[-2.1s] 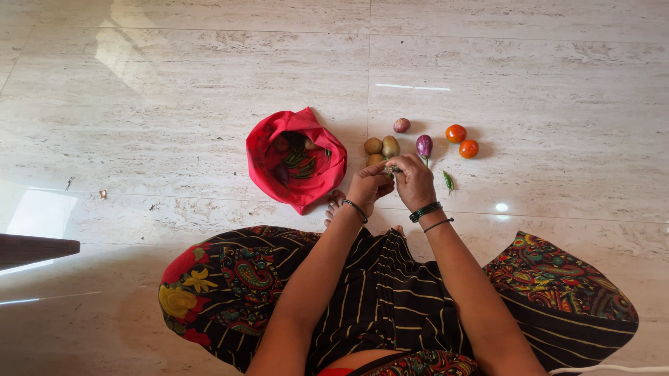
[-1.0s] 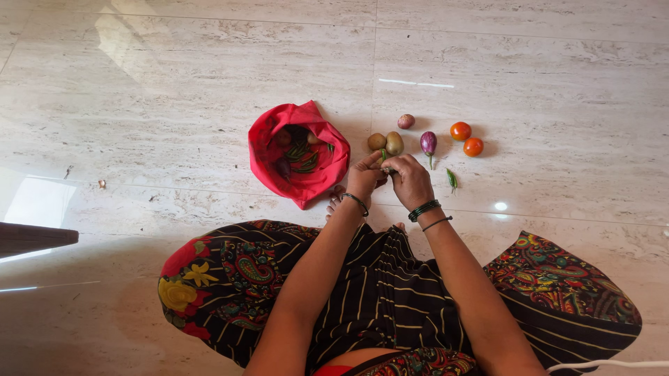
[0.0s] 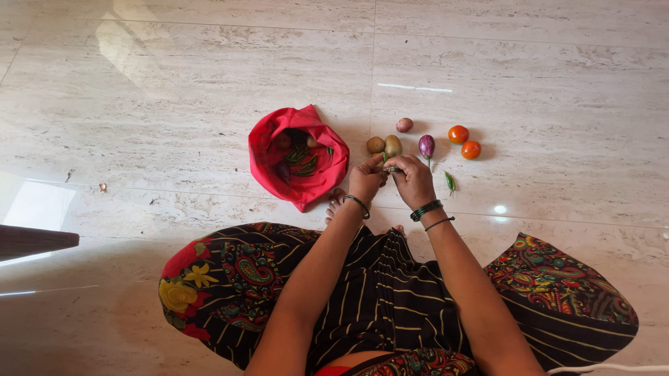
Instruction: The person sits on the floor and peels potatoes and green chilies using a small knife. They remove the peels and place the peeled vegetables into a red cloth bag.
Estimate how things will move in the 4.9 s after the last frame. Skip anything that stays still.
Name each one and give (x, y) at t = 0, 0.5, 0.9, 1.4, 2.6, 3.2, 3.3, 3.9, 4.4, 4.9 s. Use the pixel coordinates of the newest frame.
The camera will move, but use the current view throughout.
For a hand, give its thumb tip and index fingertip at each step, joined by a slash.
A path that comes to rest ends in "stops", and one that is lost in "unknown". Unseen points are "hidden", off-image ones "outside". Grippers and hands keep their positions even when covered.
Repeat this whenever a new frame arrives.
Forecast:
right hand: (395, 170)/(388, 163) (394, 168)/(388, 161) (397, 162)/(393, 156) (398, 161)/(393, 155) (394, 163)/(389, 156) (403, 158)/(398, 151) (400, 160)/(396, 153) (393, 166)/(388, 159) stops

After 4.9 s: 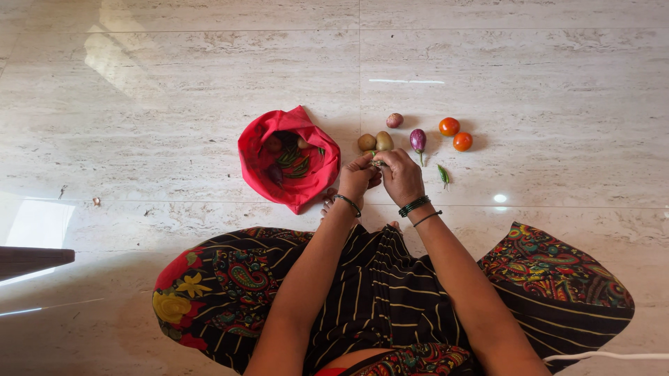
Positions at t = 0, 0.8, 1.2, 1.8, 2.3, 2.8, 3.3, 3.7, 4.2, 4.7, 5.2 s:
bunch of green pods: (377, 164) (379, 166) (395, 180) hidden hidden hidden (478, 142) (457, 178) (392, 174) (383, 169) (394, 171)
small handful of green pods: hidden hidden hidden hidden hidden hidden hidden (280, 97) (379, 166) hidden hidden
left hand: (376, 166)/(376, 154) (378, 171)/(377, 152) (371, 175)/(370, 157) (285, 171)/(280, 163) (311, 181)/(309, 178) (313, 185)/(310, 175) (312, 169)/(311, 157) (284, 106)/(280, 92) (375, 174)/(372, 162) (382, 174)/(381, 164) (391, 182)/(390, 168)
right hand: (385, 164)/(377, 157) (387, 169)/(380, 162) (386, 173)/(388, 176) (398, 205)/(398, 194) (426, 190)/(423, 186) (458, 177)/(461, 167) (469, 140)/(475, 127) (450, 172)/(451, 155) (399, 177)/(393, 166) (394, 170)/(388, 157) (405, 169)/(393, 159)

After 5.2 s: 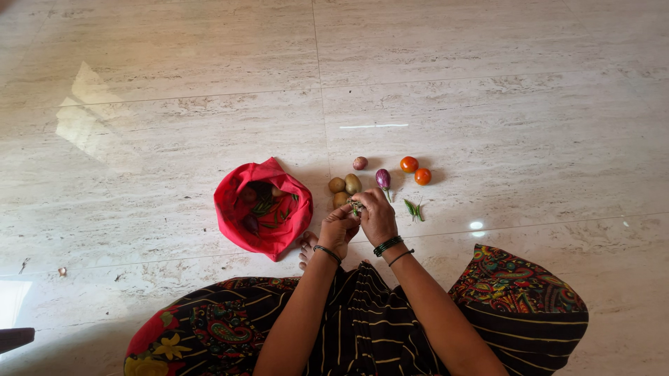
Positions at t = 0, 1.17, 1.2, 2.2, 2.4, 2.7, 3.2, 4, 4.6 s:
right hand: (365, 207)/(354, 199) (358, 211)/(350, 203) (357, 213)/(348, 205) (364, 208)/(353, 202) (363, 210)/(351, 204) (364, 209)/(354, 202) (359, 210)/(352, 205) (356, 217)/(348, 212) (355, 216)/(350, 210)

